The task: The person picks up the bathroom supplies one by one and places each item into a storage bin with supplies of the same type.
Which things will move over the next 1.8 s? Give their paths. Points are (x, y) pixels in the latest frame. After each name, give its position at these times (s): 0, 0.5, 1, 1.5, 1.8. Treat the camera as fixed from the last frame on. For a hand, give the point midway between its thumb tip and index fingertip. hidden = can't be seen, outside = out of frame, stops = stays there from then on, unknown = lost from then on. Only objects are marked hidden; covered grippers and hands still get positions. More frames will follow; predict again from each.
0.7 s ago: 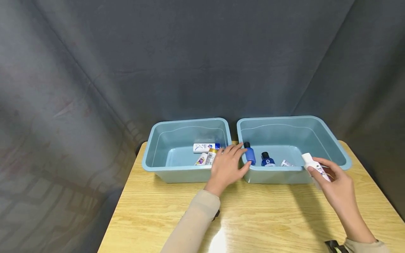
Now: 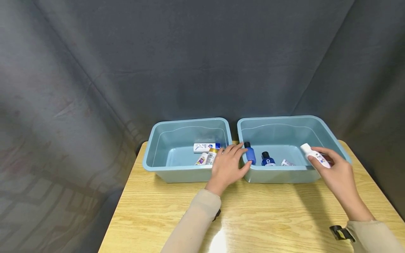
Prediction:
small white lotion bottle: (315, 156) (310, 152) (310, 147) (309, 143) hidden
right hand: (318, 155) (314, 149) (312, 145) (310, 142) unknown

